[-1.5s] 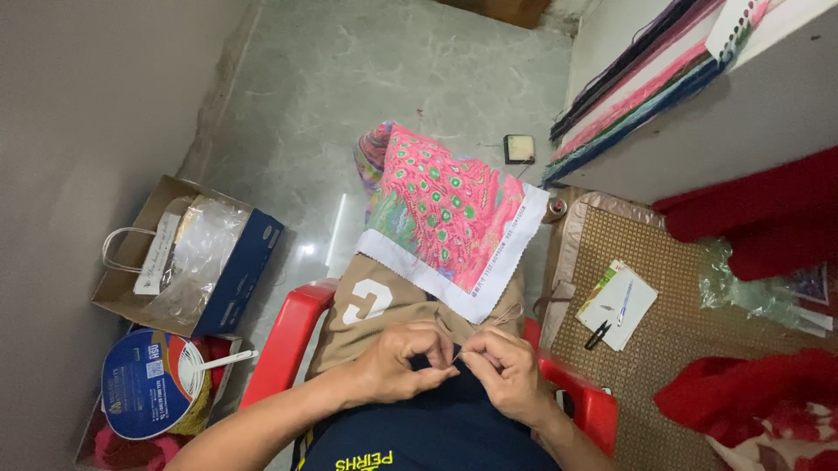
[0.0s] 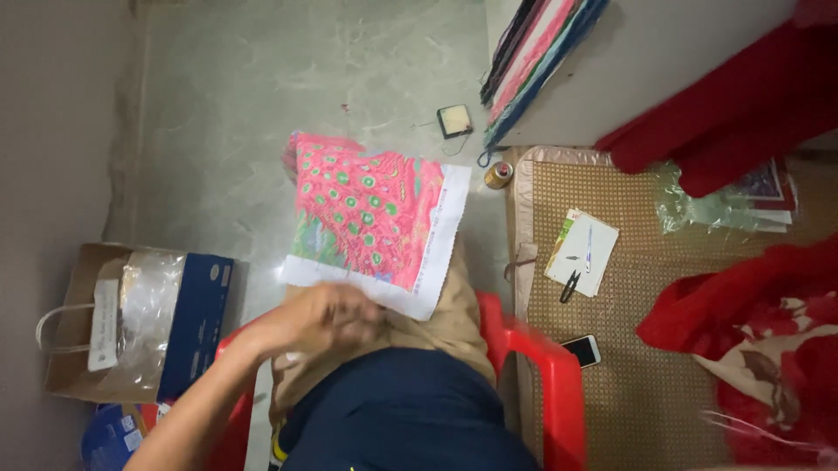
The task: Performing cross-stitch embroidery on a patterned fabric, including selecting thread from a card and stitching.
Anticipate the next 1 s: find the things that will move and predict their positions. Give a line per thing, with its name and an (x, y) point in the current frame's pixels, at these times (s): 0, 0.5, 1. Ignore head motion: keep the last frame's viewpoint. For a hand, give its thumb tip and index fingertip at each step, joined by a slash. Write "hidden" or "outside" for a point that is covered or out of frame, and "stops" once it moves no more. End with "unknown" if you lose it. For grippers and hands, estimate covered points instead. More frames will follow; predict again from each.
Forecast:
left hand: (368, 334)/(372, 321) (435, 251)/(442, 239) (380, 297)/(386, 282)

